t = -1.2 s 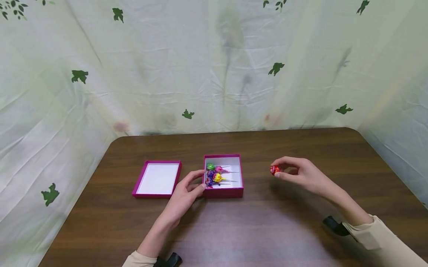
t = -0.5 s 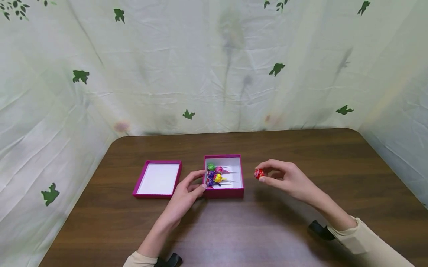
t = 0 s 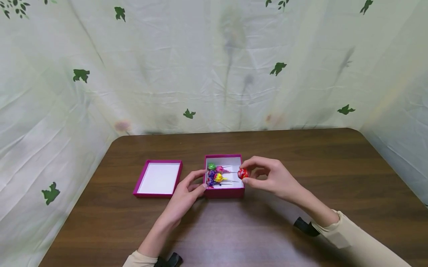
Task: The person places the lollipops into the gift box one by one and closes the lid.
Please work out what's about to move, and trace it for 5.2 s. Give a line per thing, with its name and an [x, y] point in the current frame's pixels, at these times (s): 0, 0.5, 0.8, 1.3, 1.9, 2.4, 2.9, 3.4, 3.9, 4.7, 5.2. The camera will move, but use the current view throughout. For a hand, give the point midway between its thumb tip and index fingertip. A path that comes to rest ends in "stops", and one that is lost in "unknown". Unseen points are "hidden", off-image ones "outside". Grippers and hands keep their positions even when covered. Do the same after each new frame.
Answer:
red lollipop: [243, 174] [227, 172] [224, 177] [220, 182] stops
right hand: [236, 176] [219, 175] [217, 179] [215, 184] [214, 184] [217, 175] [219, 176] [199, 185] [170, 184] [168, 183] [165, 183]

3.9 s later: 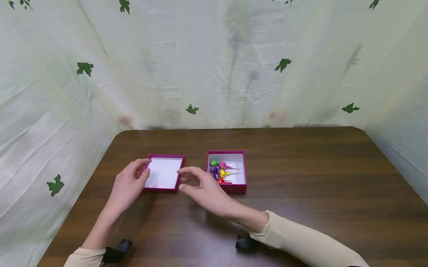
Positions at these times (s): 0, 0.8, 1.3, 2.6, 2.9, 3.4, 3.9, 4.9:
pink gift box lid: [162, 174] [162, 174] [158, 176] [189, 161] [207, 154] [224, 144] [227, 151] [226, 163]
left hand: [145, 165] [139, 172] [132, 174] [159, 158] [176, 148] [195, 145] [198, 146] [201, 160]
right hand: [172, 179] [170, 178] [167, 179] [207, 158] [223, 145] [240, 142] [245, 149] [239, 158]

